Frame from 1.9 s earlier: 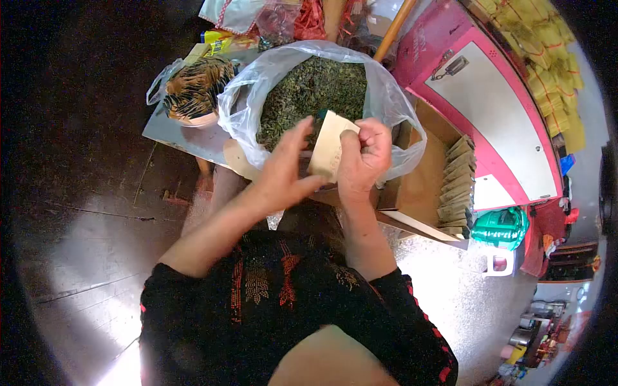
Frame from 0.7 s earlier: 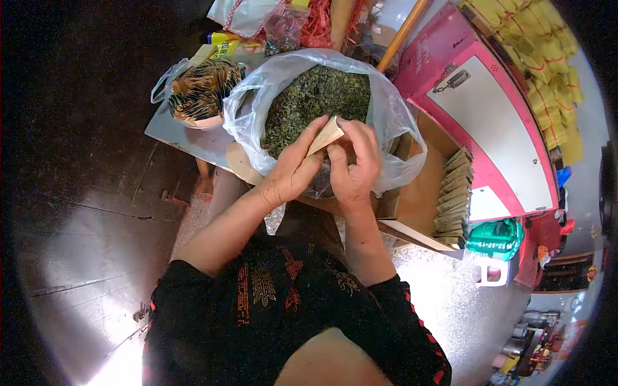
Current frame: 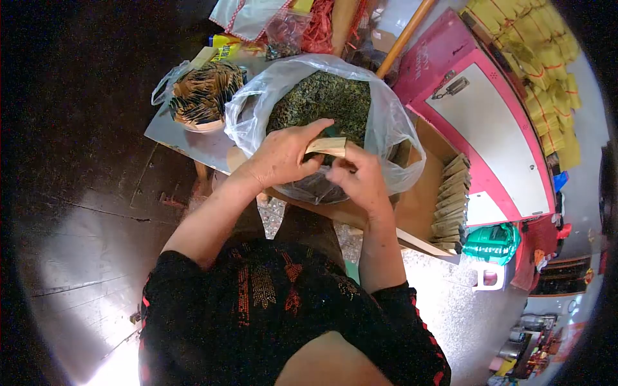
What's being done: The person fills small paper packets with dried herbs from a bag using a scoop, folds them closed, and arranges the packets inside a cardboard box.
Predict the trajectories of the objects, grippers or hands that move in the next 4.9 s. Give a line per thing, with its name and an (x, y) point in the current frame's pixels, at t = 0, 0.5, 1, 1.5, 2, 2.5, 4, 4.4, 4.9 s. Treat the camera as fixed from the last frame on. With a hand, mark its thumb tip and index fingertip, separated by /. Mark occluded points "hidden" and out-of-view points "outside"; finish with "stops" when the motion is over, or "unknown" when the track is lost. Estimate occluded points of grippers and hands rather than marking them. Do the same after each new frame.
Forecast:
small kraft paper packet: (326, 147) (319, 146) (311, 139) (301, 131) (293, 120) (296, 118) (308, 123) stops
green plastic scoop: (329, 133) (329, 133) (329, 133) (329, 133) (348, 131) (340, 121) (354, 128) (354, 125) (365, 120)
left hand: (316, 158)/(331, 119) (312, 167)/(322, 137) (304, 164)/(313, 131) (295, 154)/(303, 121) (293, 143)/(295, 112) (293, 140)/(292, 114) (300, 141)/(295, 120) stops
right hand: (327, 172)/(326, 148) (322, 165)/(315, 149) (321, 161)/(312, 144) (352, 148)/(343, 131) (345, 138)/(344, 130) (338, 117)/(330, 118) (362, 123)/(360, 124) (357, 119)/(350, 120) (373, 116)/(365, 115)

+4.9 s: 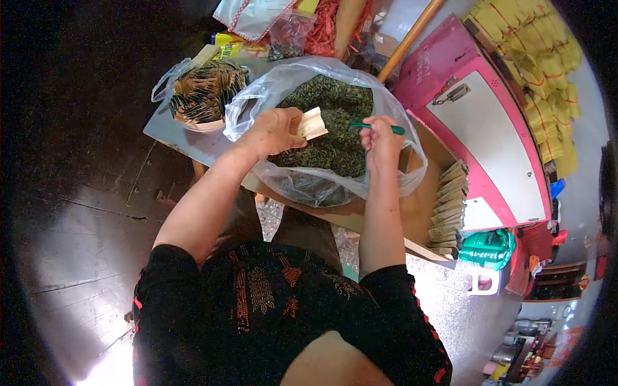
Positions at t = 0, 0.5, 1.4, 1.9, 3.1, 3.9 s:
small kraft paper packet: (310, 124) (308, 125) (309, 125) (309, 126) (341, 139) (448, 259)
green plastic scoop: (368, 125) (345, 123) (368, 125) (345, 125) hidden (368, 163)
left hand: (303, 143)/(296, 126) (302, 142)/(296, 123) (302, 143)/(296, 125) (303, 143)/(294, 127) (349, 156)/(350, 141) (429, 225)/(437, 215)
right hand: (376, 122)/(368, 120) (345, 116)/(339, 117) (381, 121)/(374, 119) (345, 119)/(337, 119) (366, 146)/(368, 136) (452, 267)/(454, 266)

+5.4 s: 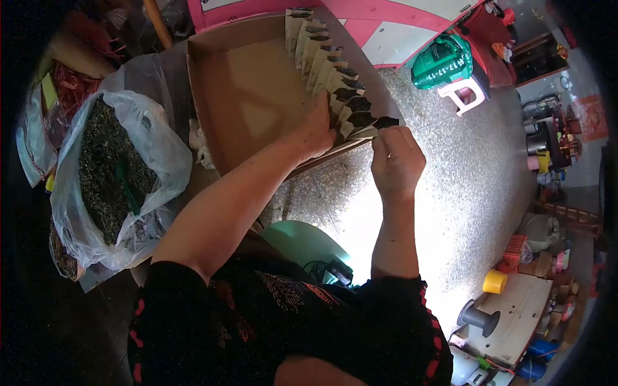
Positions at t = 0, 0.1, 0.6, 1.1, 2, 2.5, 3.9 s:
small kraft paper packet: (372, 129) (369, 128) (360, 129) (358, 133) (352, 133) stops
left hand: (330, 128)/(327, 94) (329, 127)/(325, 91) (334, 122)/(332, 80) (339, 110)/(341, 76) (330, 109)/(336, 73) (322, 109)/(312, 73) (318, 92)/(311, 73)
right hand: (380, 139)/(381, 137) (378, 138)/(379, 136) (367, 135)/(366, 134) (371, 133)/(370, 124) (367, 72)/(365, 64) (343, 48)/(337, 43) (341, 58)/(342, 45)

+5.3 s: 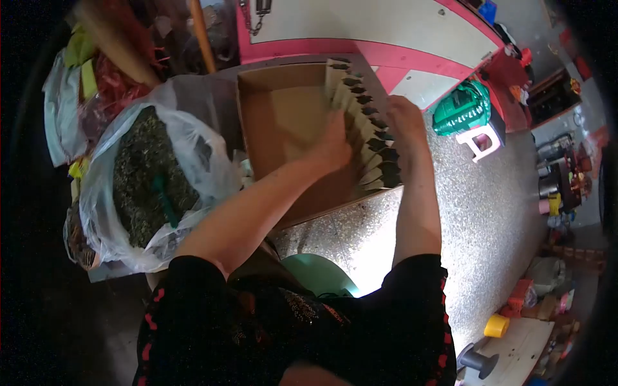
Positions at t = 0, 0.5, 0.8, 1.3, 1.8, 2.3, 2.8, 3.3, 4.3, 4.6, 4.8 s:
small kraft paper packet: hidden hidden hidden hidden hidden (95, 268) (78, 280) (134, 282) (129, 261) (131, 251) (129, 246)
left hand: (345, 139)/(346, 113) (213, 242)/(203, 219) (98, 272)/(94, 271) (99, 276)/(91, 267) (102, 278)/(94, 266) (100, 273)/(96, 270) (72, 290)/(71, 286) (118, 265)/(121, 263) (111, 247)/(99, 221) (129, 270)/(139, 233) (139, 269)/(134, 229)
right hand: (390, 110)/(387, 98) (322, 144)/(319, 133) (268, 186)/(261, 182) (220, 214)/(215, 208) (229, 215)/(221, 208) (226, 214)/(222, 207) (221, 213)/(219, 204) (115, 261)/(108, 246) (139, 244)/(133, 241) (144, 249)/(130, 250) (143, 249)/(130, 245)

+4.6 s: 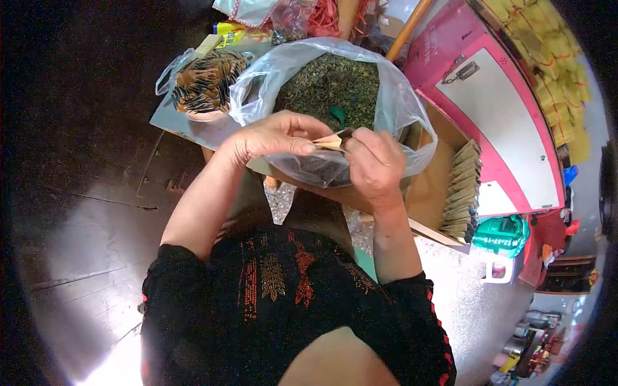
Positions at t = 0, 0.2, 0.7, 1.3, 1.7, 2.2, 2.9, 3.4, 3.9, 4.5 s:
small kraft paper packet: (329, 142) (326, 136) (331, 134) (309, 107) (303, 93) (297, 92) (305, 96) (315, 96) (318, 99) (313, 97)
green plastic scoop: (338, 116) (338, 116) (338, 116) (338, 116) (336, 139) (340, 121) (361, 93) (385, 89) (364, 88) (377, 87)
left hand: (316, 152)/(329, 135) (316, 160)/(330, 129) (322, 157)/(334, 120) (307, 132)/(311, 96) (306, 120)/(304, 92) (302, 116)/(297, 93) (303, 119)/(298, 96) (307, 118)/(299, 101) (306, 119)/(303, 97) (310, 119)/(303, 95)
right hand: (351, 153)/(350, 143) (347, 151)/(348, 139) (330, 154)/(325, 139) (357, 118)/(348, 104) (343, 122)/(328, 112) (340, 125)/(338, 120) (349, 91)/(341, 97) (383, 84)/(370, 85) (352, 83)/(343, 89) (380, 84)/(374, 84)

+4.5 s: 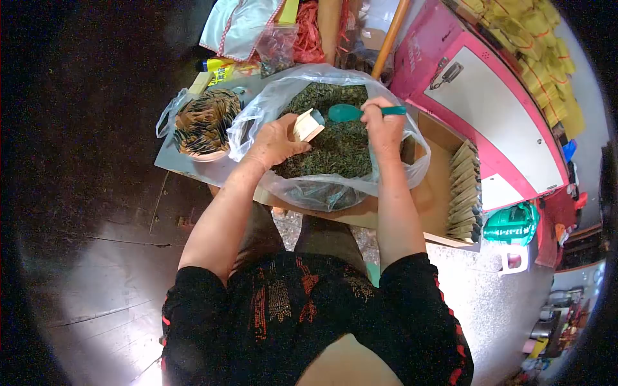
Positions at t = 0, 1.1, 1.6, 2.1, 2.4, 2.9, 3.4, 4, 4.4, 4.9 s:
small kraft paper packet: (307, 126) (309, 128) (308, 129) (308, 129) (309, 129) (307, 129) (307, 129) (307, 130) (307, 130) (318, 119)
green plastic scoop: (364, 113) (344, 116) (348, 113) (355, 118) (365, 113) (343, 111) (341, 124) (336, 117) (351, 124) (331, 171)
left hand: (307, 148)/(297, 126) (307, 151)/(298, 128) (306, 150)/(297, 132) (306, 150)/(296, 133) (306, 150)/(295, 134) (306, 151)/(295, 131) (306, 151)/(293, 133) (307, 150)/(295, 133) (307, 151)/(295, 134) (323, 141)/(308, 111)
right hand: (368, 106)/(363, 106) (329, 115)/(326, 117) (358, 107)/(354, 110) (357, 111)/(352, 114) (371, 106)/(364, 106) (348, 104)/(342, 108) (343, 118)/(339, 122) (327, 114)/(324, 118) (357, 121)/(355, 120) (353, 128)/(350, 112)

